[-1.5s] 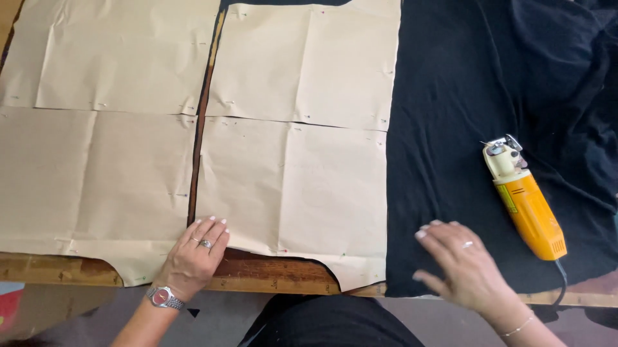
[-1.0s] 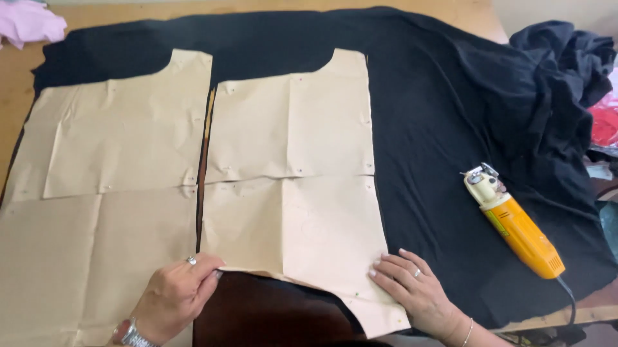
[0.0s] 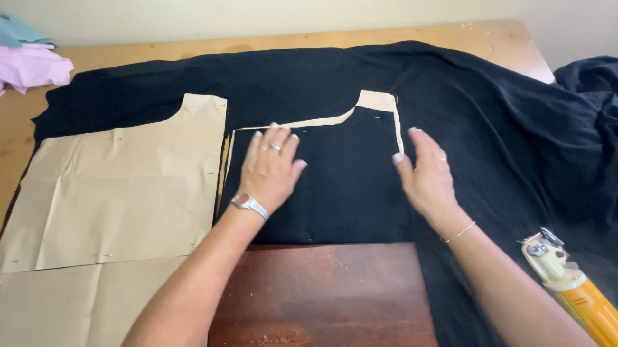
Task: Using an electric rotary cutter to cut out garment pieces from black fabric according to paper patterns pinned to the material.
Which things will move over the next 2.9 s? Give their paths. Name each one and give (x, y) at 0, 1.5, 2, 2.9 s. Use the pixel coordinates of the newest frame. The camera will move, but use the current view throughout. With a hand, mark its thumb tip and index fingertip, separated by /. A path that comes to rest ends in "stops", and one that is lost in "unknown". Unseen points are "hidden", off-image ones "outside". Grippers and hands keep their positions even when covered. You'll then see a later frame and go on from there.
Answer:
paper pattern with pinned black fabric piece: (317, 175) hidden hidden (317, 218)
left hand: (300, 163)/(293, 135) outside outside outside
right hand: (398, 157)/(411, 132) outside outside outside

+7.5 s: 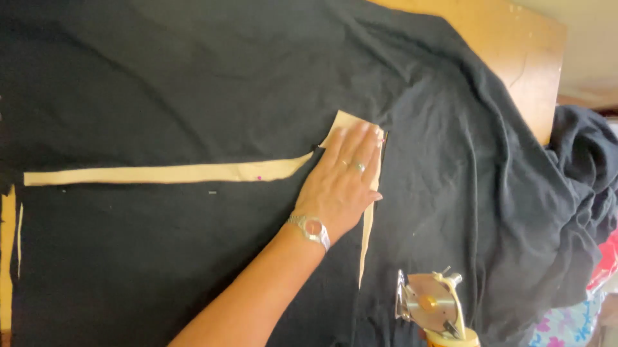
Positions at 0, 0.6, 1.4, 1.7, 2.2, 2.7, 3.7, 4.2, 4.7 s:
orange electric rotary cutter: hidden (484, 260) (471, 230) (465, 222) (469, 195) (469, 193) (462, 163) (459, 157) (448, 147)
left hand: (382, 195)/(379, 147) (378, 199)/(382, 138) (368, 165)/(374, 179) (363, 168)/(372, 172) (364, 169)/(373, 171) (368, 171)/(380, 162) (366, 169)/(374, 143) (360, 170)/(372, 145) (360, 169)/(372, 143)

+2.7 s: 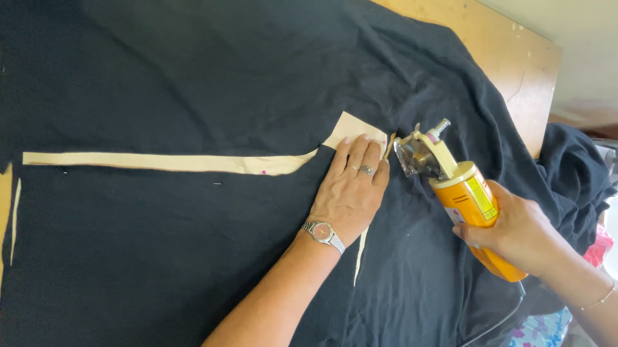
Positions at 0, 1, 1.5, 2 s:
orange electric rotary cutter: (466, 201) (460, 172) (459, 166) (449, 156)
left hand: (373, 173)/(385, 165) (372, 171)/(380, 146) stops
right hand: (458, 230)/(469, 203) (462, 204)/(459, 159) (459, 199)/(457, 154) (451, 188)/(447, 144)

